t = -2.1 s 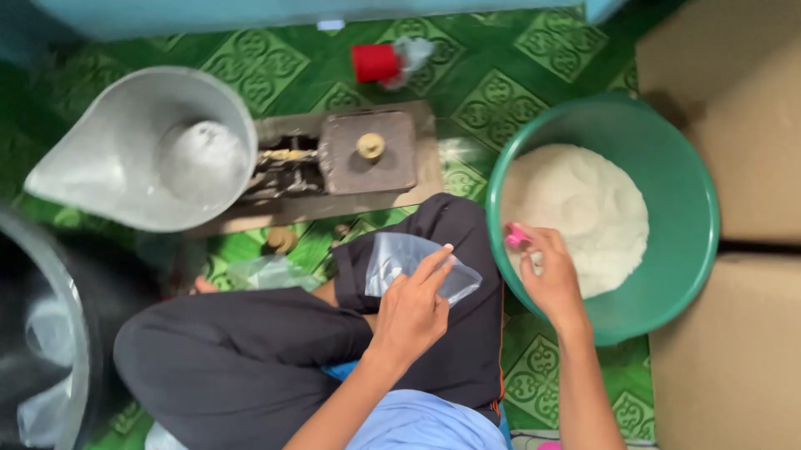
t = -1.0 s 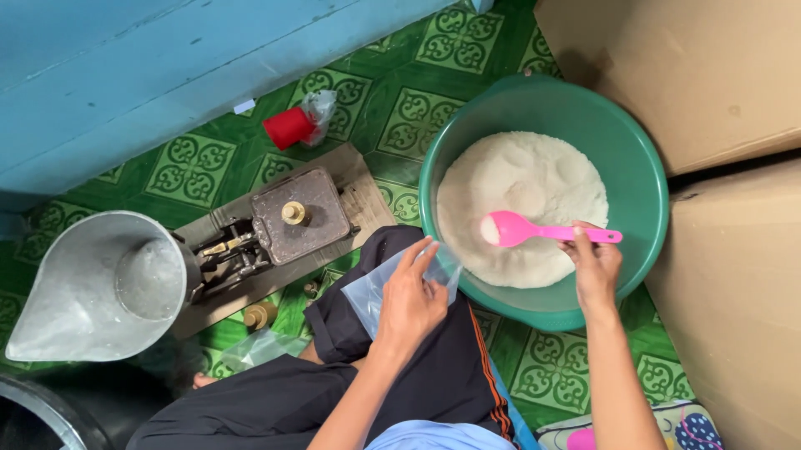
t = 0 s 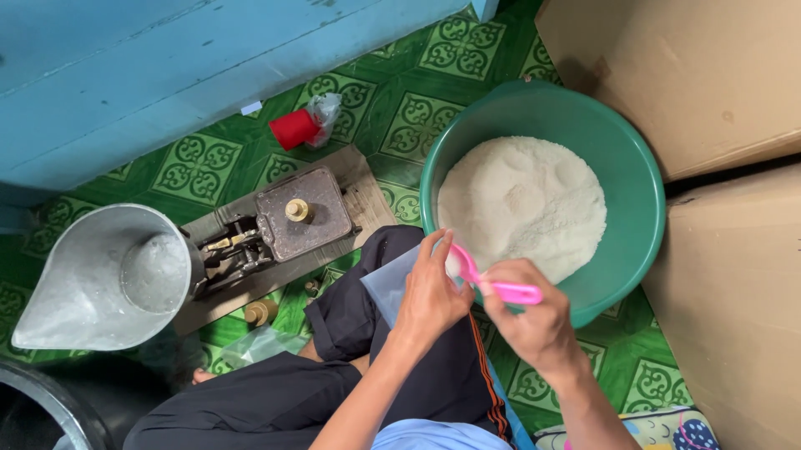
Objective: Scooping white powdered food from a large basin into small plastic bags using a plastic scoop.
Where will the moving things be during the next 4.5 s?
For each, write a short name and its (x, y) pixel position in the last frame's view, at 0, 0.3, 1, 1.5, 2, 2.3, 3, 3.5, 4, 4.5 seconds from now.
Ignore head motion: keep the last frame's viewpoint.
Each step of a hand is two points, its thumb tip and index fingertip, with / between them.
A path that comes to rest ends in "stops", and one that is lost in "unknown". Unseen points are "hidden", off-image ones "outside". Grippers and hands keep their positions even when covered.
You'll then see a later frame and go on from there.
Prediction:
pink plastic scoop: (488, 281) (513, 266) (524, 236) (545, 231) (586, 237) (571, 245) (508, 275) (579, 228) (487, 239) (534, 239)
small clear plastic bag: (403, 280) (409, 272) (414, 273) (424, 265) (427, 262) (419, 264) (412, 264) (408, 256) (400, 261) (404, 264)
left hand: (463, 287)/(447, 235) (460, 285)/(448, 233) (432, 313)/(423, 249) (467, 293)/(461, 235) (480, 278)/(469, 224) (481, 278)/(468, 225) (479, 283)/(464, 222) (446, 279)/(429, 226) stops
right hand: (477, 283)/(480, 281) (521, 267)/(525, 262) (535, 236)/(537, 229) (575, 228)/(570, 225) (654, 235)/(641, 229) (640, 236)/(626, 228) (508, 276)/(512, 266) (640, 228)/(632, 220) (492, 239)/(497, 257) (568, 235)/(555, 231)

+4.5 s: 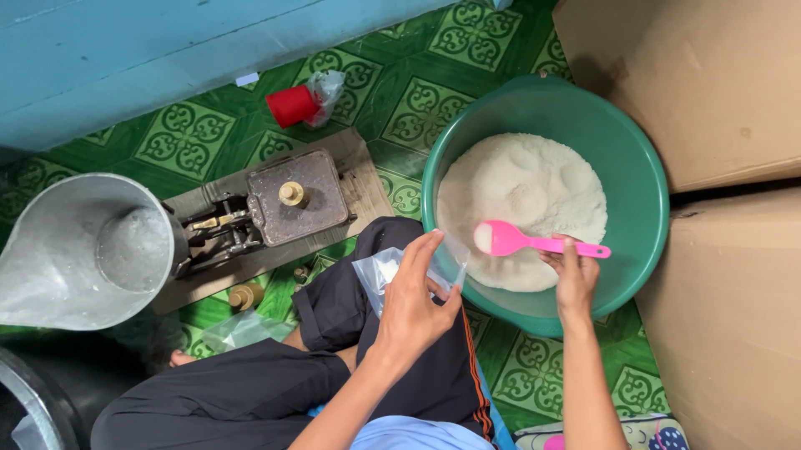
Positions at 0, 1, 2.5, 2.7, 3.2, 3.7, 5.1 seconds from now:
pink plastic scoop: (536, 243) (479, 311) (526, 258) (550, 259) (568, 273) (500, 311) (532, 251)
small clear plastic bag: (408, 270) (398, 276) (395, 288) (406, 286) (404, 285) (395, 281) (407, 271)
left hand: (454, 292)/(440, 235) (460, 292)/(445, 235) (438, 320)/(440, 256) (459, 308)/(459, 251) (469, 303)/(460, 246) (465, 308)/(458, 245) (464, 298)/(457, 236)
right hand: (571, 241)/(557, 235) (478, 315)/(477, 310) (561, 256)/(548, 250) (597, 259)/(584, 253) (641, 271)/(617, 260) (504, 312)/(500, 307) (565, 246)/(553, 241)

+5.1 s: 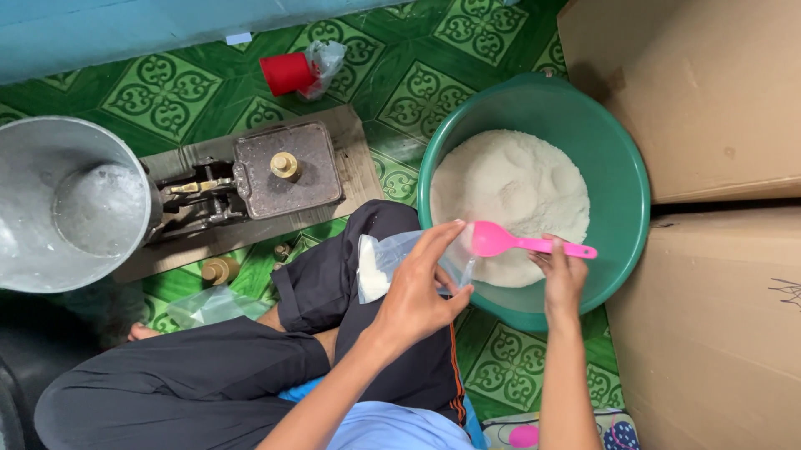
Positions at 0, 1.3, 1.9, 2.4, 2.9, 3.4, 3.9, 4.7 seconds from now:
pink plastic scoop: (526, 244) (571, 275) (502, 239) (471, 237) (342, 294) (342, 294) hidden hidden
small clear plastic bag: (409, 262) (402, 268) (392, 248) (260, 209) outside outside (33, 286) (66, 280)
left hand: (468, 293)/(464, 228) (449, 299)/(440, 231) (371, 362)/(342, 227) (176, 357)/(73, 215) outside outside outside outside
right hand: (560, 241)/(547, 235) (640, 280)/(614, 279) (497, 242)/(496, 233) (469, 256)/(482, 224) (72, 252)/(32, 164) outside outside outside

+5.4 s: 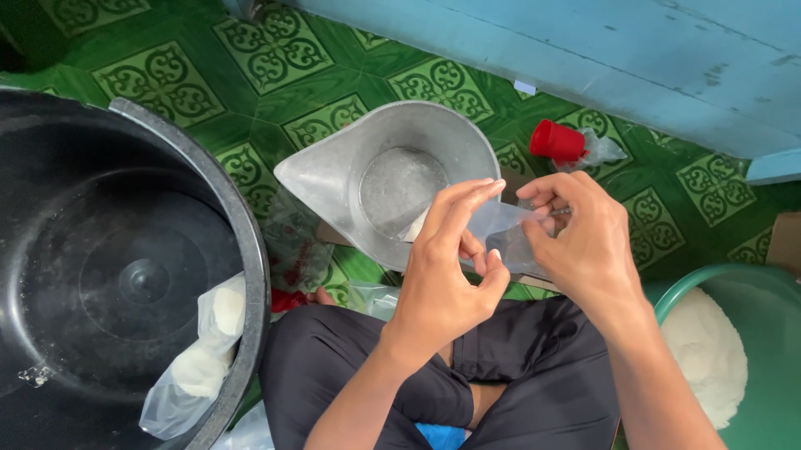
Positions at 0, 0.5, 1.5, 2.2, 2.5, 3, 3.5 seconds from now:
pink plastic scoop: hidden hidden hidden (684, 355) (689, 354) (749, 373) (705, 367)
small clear plastic bag: (491, 233) (483, 236) (469, 192) stops
left hand: (492, 262)/(502, 187) (474, 252)/(473, 179) outside/(627, 429) outside/(601, 413) outside/(595, 408) outside/(587, 404) outside/(586, 401)
right hand: (534, 227)/(525, 199) (527, 227)/(538, 201) (662, 342)/(647, 341) (687, 397)/(671, 358) (675, 374)/(678, 365) (787, 391)/(791, 382) (744, 412)/(734, 392)

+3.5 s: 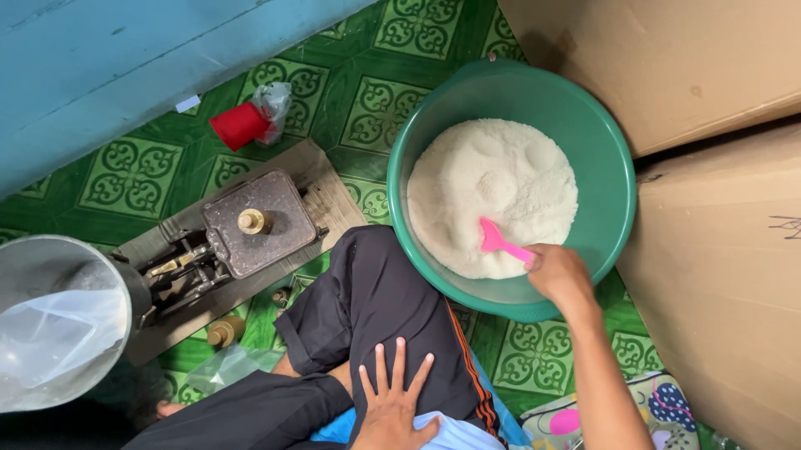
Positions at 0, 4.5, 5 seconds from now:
pink plastic scoop: (506, 245) outside outside
right hand: (537, 267)/(528, 252) outside outside

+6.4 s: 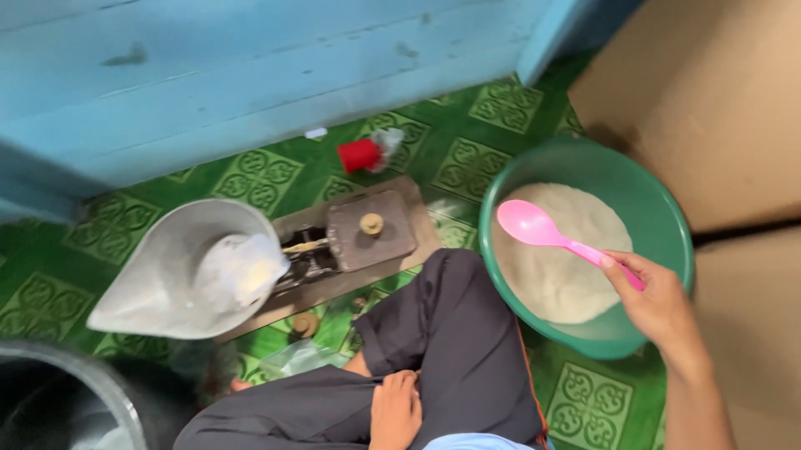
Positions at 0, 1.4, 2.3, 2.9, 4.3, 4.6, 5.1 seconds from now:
pink plastic scoop: (566, 243) (579, 268) (541, 240) (358, 242) (232, 284) (257, 264) (336, 233)
left hand: (415, 395)/(416, 375) (426, 384)/(427, 368) (379, 386)/(364, 356) (383, 390)/(363, 362) (378, 394)/(361, 365) (377, 393)/(360, 364) (372, 381)/(358, 357)
right hand: (609, 265)/(604, 259) (609, 261)/(588, 259) (601, 228)/(578, 230) (408, 209)/(382, 217) (234, 288)/(230, 288) (278, 251)/(269, 256) (381, 206)/(363, 211)

